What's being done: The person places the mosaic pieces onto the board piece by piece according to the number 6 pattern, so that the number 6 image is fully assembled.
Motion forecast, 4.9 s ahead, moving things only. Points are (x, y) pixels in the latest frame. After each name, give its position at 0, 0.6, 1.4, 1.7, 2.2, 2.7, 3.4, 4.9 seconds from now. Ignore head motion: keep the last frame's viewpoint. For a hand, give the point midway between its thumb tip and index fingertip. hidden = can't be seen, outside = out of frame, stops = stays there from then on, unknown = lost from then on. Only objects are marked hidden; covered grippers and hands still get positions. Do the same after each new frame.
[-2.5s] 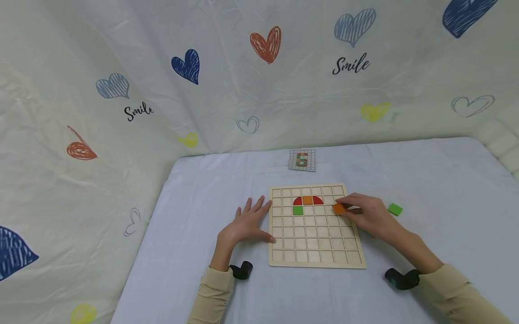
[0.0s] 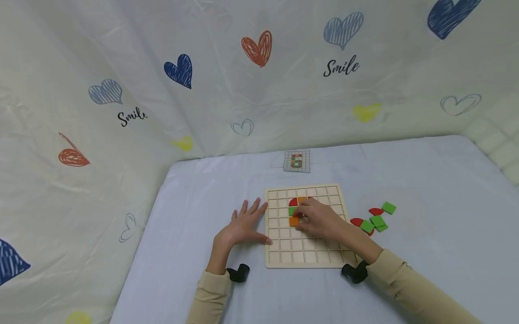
green square tile: (367, 227) (367, 227) (367, 227) (367, 227) (367, 227) (367, 227) (366, 226) (351, 219)
right hand: (303, 224) (306, 222) (327, 222) (337, 222) (354, 223) (366, 226) (372, 228) (358, 220)

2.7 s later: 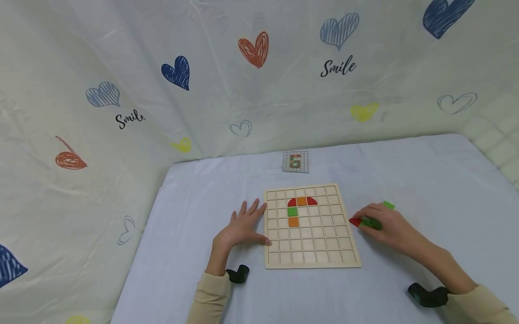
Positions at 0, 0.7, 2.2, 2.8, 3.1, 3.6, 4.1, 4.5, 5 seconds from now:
green square tile: (366, 222) (365, 225) (350, 219) (336, 218) (328, 217) (318, 219) (311, 219) (308, 220) (305, 221)
right hand: (364, 226) (371, 227) (357, 220) (344, 220) (335, 221) (327, 220) (319, 221) (315, 221) (313, 223)

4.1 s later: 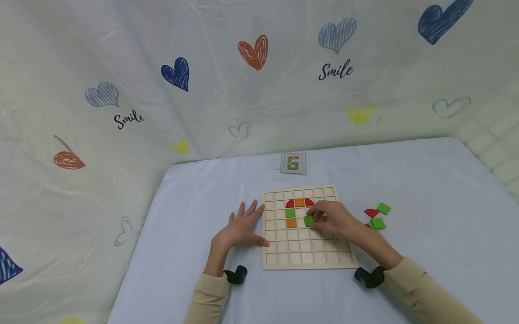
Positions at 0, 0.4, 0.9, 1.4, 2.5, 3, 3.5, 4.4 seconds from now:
right hand: (317, 222) (313, 222) (310, 224) (309, 224) (314, 224) (324, 224) (340, 225) (357, 225)

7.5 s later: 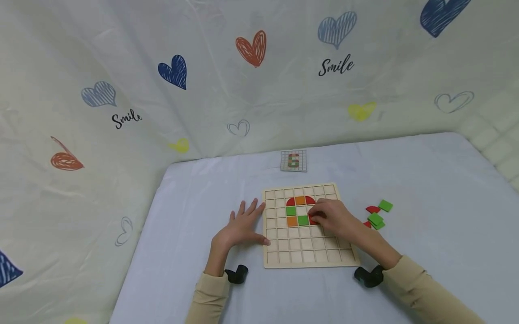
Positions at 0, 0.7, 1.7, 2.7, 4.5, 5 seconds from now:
green square tile: (375, 219) (375, 219) hidden (376, 220) (345, 225) (330, 229)
right hand: (317, 218) (322, 217) (354, 223) (379, 224) (351, 229) (337, 233)

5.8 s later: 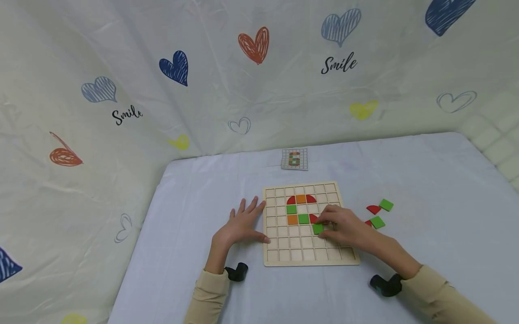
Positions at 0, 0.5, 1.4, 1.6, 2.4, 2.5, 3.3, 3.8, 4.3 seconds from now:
red quarter-circle tile: (368, 223) (368, 223) (368, 223) (368, 223) (367, 225) (367, 226) (365, 226) (362, 226) (354, 229)
right hand: (324, 232) (323, 232) (352, 227) (358, 224) (373, 228) (374, 229) (370, 230) (368, 231) (361, 232)

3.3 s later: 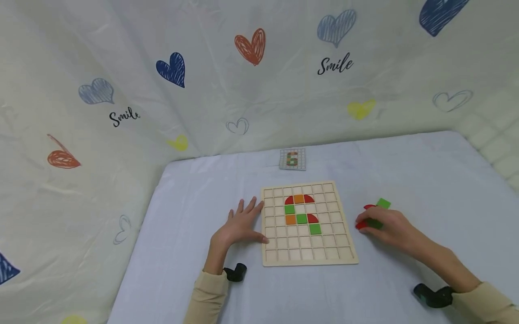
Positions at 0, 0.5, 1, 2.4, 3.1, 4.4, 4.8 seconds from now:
red quarter-circle tile: (362, 225) (359, 225) (351, 228) (323, 239) (316, 240) stops
right hand: (367, 229) (365, 229) (358, 231) (328, 241) (322, 244) (354, 232) (370, 226)

